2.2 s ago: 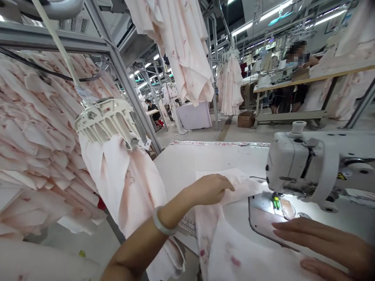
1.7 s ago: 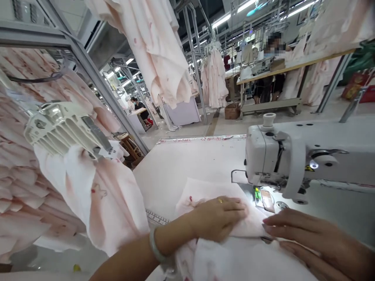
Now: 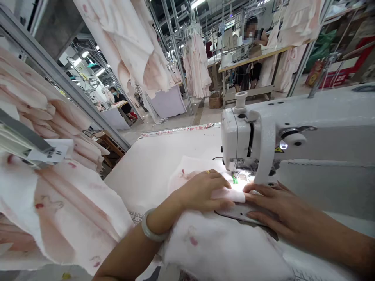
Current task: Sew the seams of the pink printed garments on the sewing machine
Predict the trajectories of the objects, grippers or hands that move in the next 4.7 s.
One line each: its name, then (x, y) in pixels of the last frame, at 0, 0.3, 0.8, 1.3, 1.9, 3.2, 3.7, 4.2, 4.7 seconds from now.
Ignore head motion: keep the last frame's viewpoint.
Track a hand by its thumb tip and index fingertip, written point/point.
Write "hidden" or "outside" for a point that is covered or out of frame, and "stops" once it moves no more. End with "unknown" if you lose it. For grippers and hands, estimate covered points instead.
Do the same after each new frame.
pink printed curved fabric piece: (202, 230) (202, 231) (201, 236) (201, 235) (205, 239) (202, 234) (201, 228) (197, 212) (195, 233)
left hand: (233, 202)/(230, 195) (227, 191)/(226, 195) (237, 203)/(231, 190) (231, 198)/(228, 198) (231, 200)/(235, 198) (220, 186)/(231, 183) (217, 181)/(232, 180) (193, 157)/(197, 151) (216, 213)/(222, 195)
right hand: (248, 211)/(241, 204) (238, 201)/(243, 209) (238, 197)/(251, 207) (244, 202)/(239, 202) (253, 208)/(237, 204) (249, 204)/(241, 195) (243, 255)/(234, 232) unknown

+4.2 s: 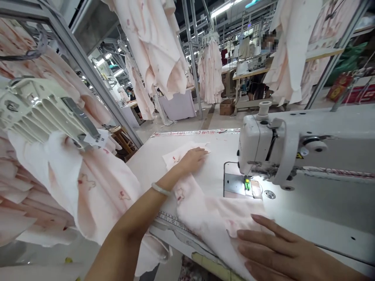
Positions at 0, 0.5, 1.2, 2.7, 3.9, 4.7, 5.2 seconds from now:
pink printed curved fabric piece: (205, 212) (206, 228) (197, 195) (197, 184) (198, 182) (194, 179) (200, 201)
left hand: (205, 159)/(210, 154) (228, 213)/(234, 198) (239, 211)/(248, 206) (240, 198)/(246, 196) (236, 197)/(246, 194) (233, 183)/(236, 173) (184, 216)/(178, 221)

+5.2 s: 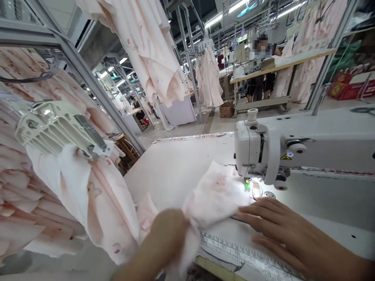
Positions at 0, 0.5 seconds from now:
pink printed curved fabric piece: (202, 205) (231, 211)
left hand: (187, 221)/(181, 226) (249, 263)/(239, 215)
right hand: (253, 236)/(235, 216) (262, 247)/(237, 220)

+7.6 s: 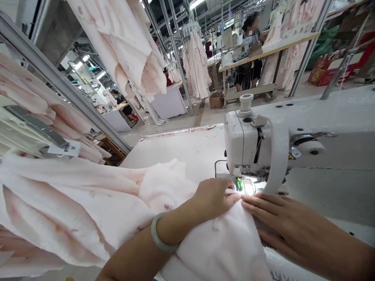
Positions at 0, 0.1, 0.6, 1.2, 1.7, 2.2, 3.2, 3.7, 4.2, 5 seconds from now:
pink printed curved fabric piece: hidden hidden hidden hidden hidden hidden hidden (242, 268) (244, 253) (245, 254)
left hand: (240, 198)/(233, 195) (239, 197)/(232, 193) (234, 196)/(232, 198) (233, 191)/(230, 192) (230, 186)/(230, 188) (255, 229)/(246, 202) (241, 227)/(249, 224) (251, 219)/(248, 198) (224, 189)/(225, 200) (232, 216)/(233, 212)
right hand: (256, 222)/(239, 205) (256, 220)/(240, 205) (259, 224)/(244, 212) (255, 220)/(244, 209) (258, 209)/(240, 204) (263, 220)/(261, 215) (269, 261)/(258, 271) (262, 246)/(247, 248) (275, 268)/(251, 264) (246, 227)/(231, 223)

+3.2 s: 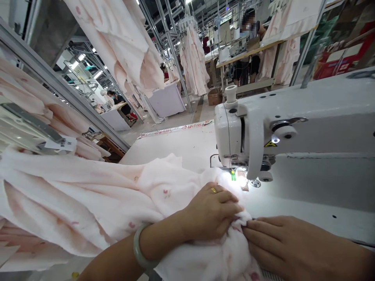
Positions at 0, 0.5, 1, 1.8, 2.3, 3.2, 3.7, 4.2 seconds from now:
pink printed curved fabric piece: hidden (232, 251) (233, 237) (235, 238) (236, 236) (237, 241) (240, 249) (238, 228)
pink printed garment body: (141, 199) (139, 195) (136, 196) (136, 195) (138, 196) (139, 195) (138, 196) (135, 191)
left hand: (233, 215)/(241, 213) (241, 206)/(240, 188) (217, 181)/(218, 190) (225, 206)/(226, 201) (221, 196)/(228, 198) (236, 204)/(237, 208) (225, 217)/(239, 208) (222, 195)/(233, 188)
right hand: (256, 243)/(247, 254) (251, 230)/(238, 233) (259, 247)/(239, 246) (237, 214)/(224, 211) (249, 211)/(236, 208) (257, 227)/(252, 234) (253, 206)/(239, 205) (247, 198)/(232, 185)

